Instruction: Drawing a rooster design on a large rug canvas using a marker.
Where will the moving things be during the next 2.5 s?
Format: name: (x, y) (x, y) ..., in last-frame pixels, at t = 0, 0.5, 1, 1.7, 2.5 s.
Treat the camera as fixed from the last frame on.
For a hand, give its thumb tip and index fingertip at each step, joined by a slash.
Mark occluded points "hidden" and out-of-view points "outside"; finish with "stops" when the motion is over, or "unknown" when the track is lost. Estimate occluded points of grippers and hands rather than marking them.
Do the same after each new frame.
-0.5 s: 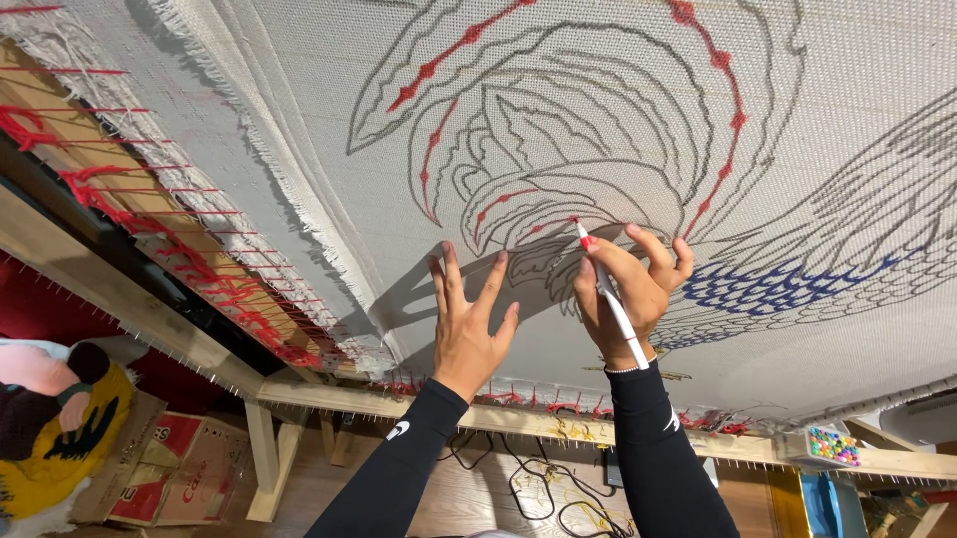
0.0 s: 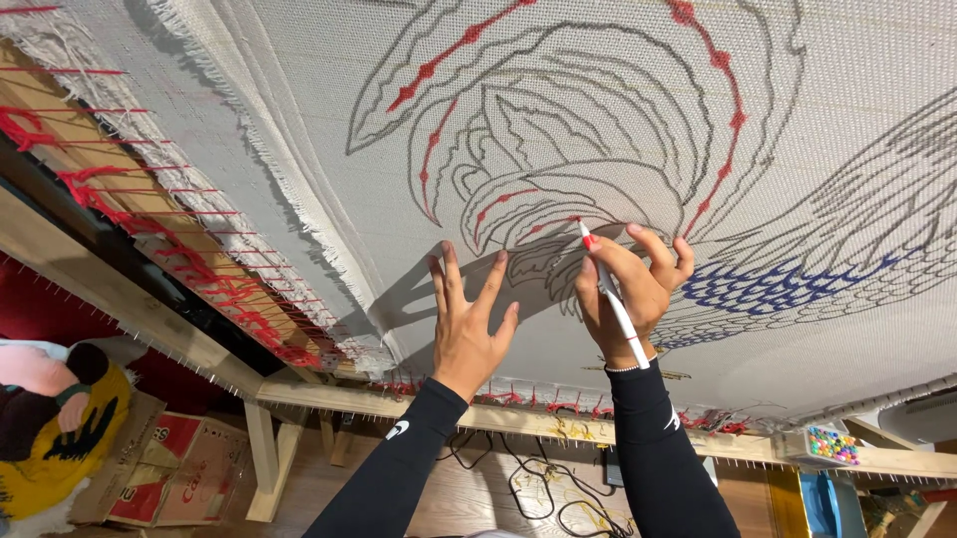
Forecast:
white marker with red band: (613, 296) (616, 296) (620, 297) (627, 299) (636, 303)
right hand: (584, 258)/(590, 247) (590, 257)/(596, 247) (593, 256)/(601, 249) (605, 256)/(611, 249) (616, 261)/(624, 256)

